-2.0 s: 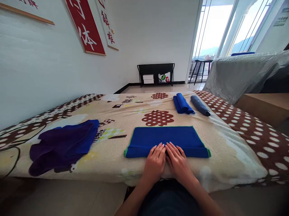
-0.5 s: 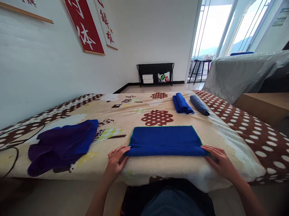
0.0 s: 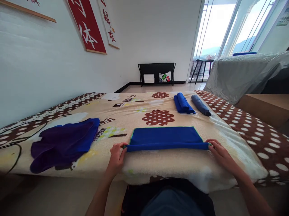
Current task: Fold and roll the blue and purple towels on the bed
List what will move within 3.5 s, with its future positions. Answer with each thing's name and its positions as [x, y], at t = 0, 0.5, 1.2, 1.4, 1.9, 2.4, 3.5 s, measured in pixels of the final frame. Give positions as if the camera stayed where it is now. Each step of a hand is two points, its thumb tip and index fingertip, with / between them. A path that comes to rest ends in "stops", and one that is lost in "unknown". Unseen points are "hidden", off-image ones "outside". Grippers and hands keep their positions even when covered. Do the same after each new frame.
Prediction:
blue towel with green trim: [166, 139] [166, 140] [166, 139] [166, 140] [165, 148] [165, 147] [164, 138]
left hand: [125, 148]/[127, 145] [133, 145]/[135, 141] [133, 154]/[139, 143] [130, 152]/[134, 144] [125, 150]/[124, 144] [161, 154]/[165, 145] [161, 145]/[164, 135]
right hand: [209, 147]/[205, 147] [200, 144]/[198, 137] [200, 150]/[193, 139] [201, 148]/[196, 140] [204, 146]/[203, 142] [171, 156]/[166, 145] [167, 144]/[162, 133]

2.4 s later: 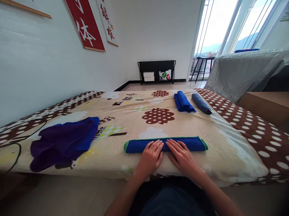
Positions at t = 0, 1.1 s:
blue towel with green trim: [165, 145] [164, 137]
left hand: [161, 153]/[165, 144] [161, 144]/[164, 134]
right hand: [172, 154]/[166, 143] [167, 142]/[162, 132]

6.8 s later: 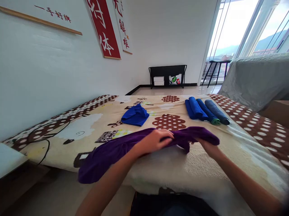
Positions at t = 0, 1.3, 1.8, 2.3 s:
purple towel: [140, 144] [180, 152] [183, 155] [182, 156]
plain blue towel: [135, 116] hidden [96, 132] [96, 132]
right hand: [197, 133]/[196, 132] [255, 139]/[262, 136] [272, 148]/[271, 145] [238, 137]/[233, 135]

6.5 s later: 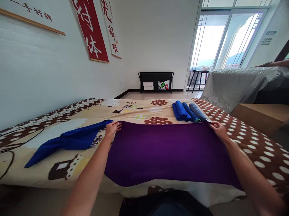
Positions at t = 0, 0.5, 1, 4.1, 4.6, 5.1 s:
left hand: [120, 122]/[120, 122] [126, 120]/[125, 119] [129, 127]/[126, 124] [97, 182]/[96, 178] [101, 185]/[99, 184] [104, 169]/[103, 168]
right hand: [210, 124]/[211, 123] [204, 127]/[207, 122] [206, 129]/[207, 127] unknown

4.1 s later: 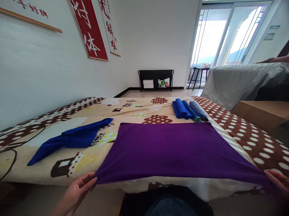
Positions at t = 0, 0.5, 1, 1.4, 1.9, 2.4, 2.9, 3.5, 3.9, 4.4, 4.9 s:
left hand: [98, 179]/[97, 175] [102, 182]/[100, 181] [105, 166]/[104, 165] [161, 128]/[163, 122] [134, 127]/[132, 124] [127, 128]/[125, 125] [106, 163]/[109, 155] [163, 165]/[167, 153] [104, 169]/[106, 157] [161, 137]/[163, 131] [170, 125]/[168, 122]

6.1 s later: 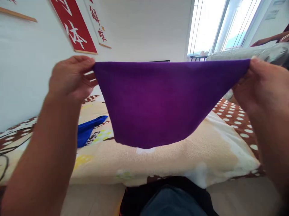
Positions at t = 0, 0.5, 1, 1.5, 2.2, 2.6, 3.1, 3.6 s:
purple towel: [158, 102] [154, 105] [152, 100] [153, 106] [152, 106] [155, 104] [155, 102] [150, 101]
left hand: [90, 61]/[95, 61] [87, 63]/[77, 61] [88, 68]/[86, 67] [95, 74]/[94, 71] [96, 74]/[91, 71] [100, 76]/[96, 71] [100, 76]/[99, 79] [80, 64]/[75, 69]
right hand: [252, 57]/[233, 68] [211, 56]/[217, 54] [204, 59]/[205, 57] [204, 65]/[206, 62] [202, 62]/[203, 61] [203, 62]/[204, 58] [203, 66]/[203, 63] [210, 55]/[212, 54]

